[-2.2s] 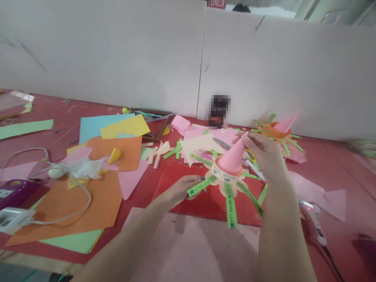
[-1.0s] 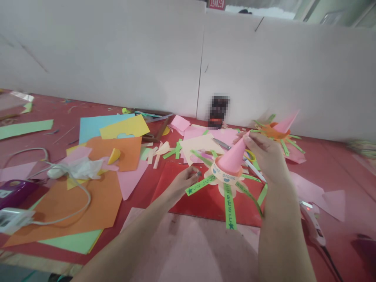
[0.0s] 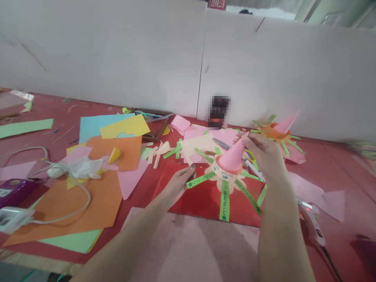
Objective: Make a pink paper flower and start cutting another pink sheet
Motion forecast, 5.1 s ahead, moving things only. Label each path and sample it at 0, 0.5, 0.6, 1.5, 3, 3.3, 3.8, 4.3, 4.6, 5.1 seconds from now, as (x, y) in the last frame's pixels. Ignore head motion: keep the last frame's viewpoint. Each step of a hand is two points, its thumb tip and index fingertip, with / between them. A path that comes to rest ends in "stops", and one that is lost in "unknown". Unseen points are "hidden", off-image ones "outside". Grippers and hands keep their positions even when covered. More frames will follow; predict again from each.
pink cone paper flower with green strips: (227, 166) (227, 165) (227, 165) (224, 166) (220, 161) (220, 160) (226, 159) stops
left hand: (194, 168)/(193, 179) (199, 175)/(197, 182) (199, 177)/(198, 183) (204, 180)/(203, 192) (205, 177)/(208, 184) (205, 175)/(206, 184) (203, 174)/(204, 181) (199, 172)/(197, 179) (193, 169)/(193, 172) (199, 173)/(197, 181)
right hand: (245, 139)/(239, 139) (244, 139)/(237, 137) (244, 139)/(237, 136) (238, 139)/(231, 136) (230, 137)/(230, 136) (230, 137)/(231, 137) (240, 134)/(240, 136) (248, 132)/(248, 136) stops

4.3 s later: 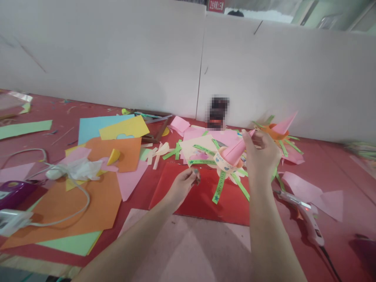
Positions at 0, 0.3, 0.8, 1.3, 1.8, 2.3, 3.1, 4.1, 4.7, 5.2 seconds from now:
pink cone paper flower with green strips: (229, 159) (229, 159) (227, 160) (224, 161) (223, 160) (214, 161) (206, 158) (241, 154) (238, 154) (220, 154)
left hand: (199, 173)/(197, 180) (193, 170)/(193, 173) (199, 174)/(197, 182) (202, 174)/(204, 182) (210, 186)/(209, 196) (205, 179)/(202, 188) (198, 170)/(196, 179) (192, 168)/(193, 173) (197, 173)/(197, 179) (198, 172)/(199, 179)
right hand: (247, 133)/(247, 137) (248, 134)/(248, 138) (246, 134)/(246, 138) (241, 134)/(242, 137) (243, 134)/(246, 139) (228, 137)/(232, 143) (227, 138)/(225, 145) (263, 131)/(261, 140) (255, 133)/(254, 140) (248, 131)/(245, 142)

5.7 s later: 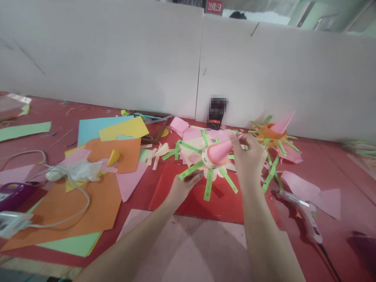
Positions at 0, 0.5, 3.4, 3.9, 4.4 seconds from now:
pink cone paper flower with green strips: (214, 155) (214, 156) (222, 171) stops
right hand: (233, 135)/(234, 144) (232, 135)/(233, 144) (249, 222)/(245, 221) (248, 222)/(243, 220) (243, 219)/(239, 217)

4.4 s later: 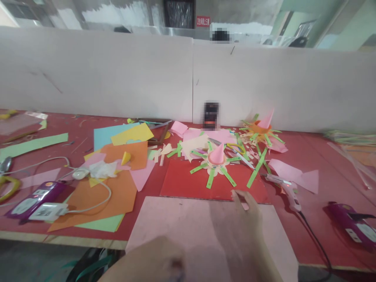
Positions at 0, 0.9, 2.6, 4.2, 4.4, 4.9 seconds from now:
pink cone paper flower with green strips: (217, 161) (216, 159) hidden (200, 153) (200, 153) (204, 155)
scissors with yellow and red handles: (234, 147) (234, 147) hidden hidden (226, 144) (224, 134)
left hand: (186, 274)/(184, 280) (196, 159)/(212, 161) unknown
right hand: (235, 194)/(233, 195) (218, 165)/(216, 169) (211, 139)/(208, 141) unknown

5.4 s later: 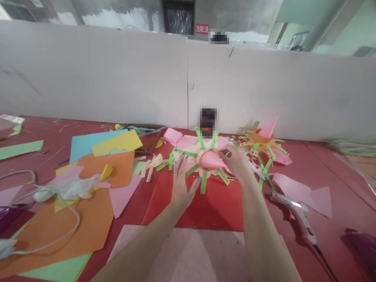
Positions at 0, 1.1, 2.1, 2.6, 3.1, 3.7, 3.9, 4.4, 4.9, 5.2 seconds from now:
pink cone paper flower with green strips: (207, 160) (200, 160) (243, 121) (257, 128) (266, 134) stops
pink marker pen: hidden hidden (198, 163) (198, 163) (198, 163) (198, 163) (189, 162) (186, 152) (146, 155) (118, 155)
left hand: (198, 177)/(187, 158) (194, 169)/(195, 169) (192, 167)/(198, 163) (194, 167)/(199, 163) (193, 167)/(200, 163) (186, 169)/(189, 169) (192, 173)/(196, 174) (191, 172)/(194, 176) (205, 192)/(202, 197) (206, 192)/(207, 195)
right hand: (220, 153)/(219, 156) (215, 149)/(212, 148) (249, 131)/(251, 137) unknown

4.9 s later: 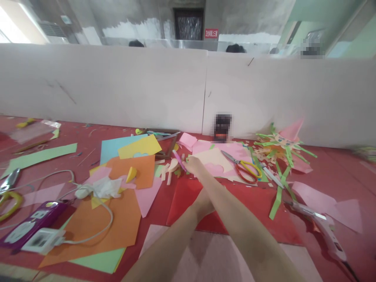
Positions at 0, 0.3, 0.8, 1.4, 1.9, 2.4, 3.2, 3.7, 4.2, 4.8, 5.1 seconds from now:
pink marker pen: (180, 161) (160, 160) (161, 167) stops
scissors with yellow and red handles: (242, 166) (242, 166) (242, 166) (242, 166) (242, 166) (242, 166) (239, 162) (254, 163) (262, 166) (271, 169) (271, 169)
cream paper scrap: (172, 166) (172, 166) (163, 171) (172, 157) (165, 166) (154, 174) stops
left hand: (223, 195)/(222, 200) (225, 196)/(225, 199) (225, 196)/(226, 199) (225, 196)/(224, 198) (225, 195)/(225, 198) (224, 196)/(225, 198) (222, 191)/(224, 194) (222, 191)/(224, 193) (222, 191)/(225, 193) (212, 180)/(210, 170) (212, 180)/(208, 170)
right hand: (184, 162)/(186, 165) (179, 165)/(178, 166) (169, 169)/(169, 168) (172, 161)/(171, 164) (173, 167)/(172, 168) (181, 166)/(175, 166) (241, 169)/(243, 165) (251, 168)/(257, 173) unknown

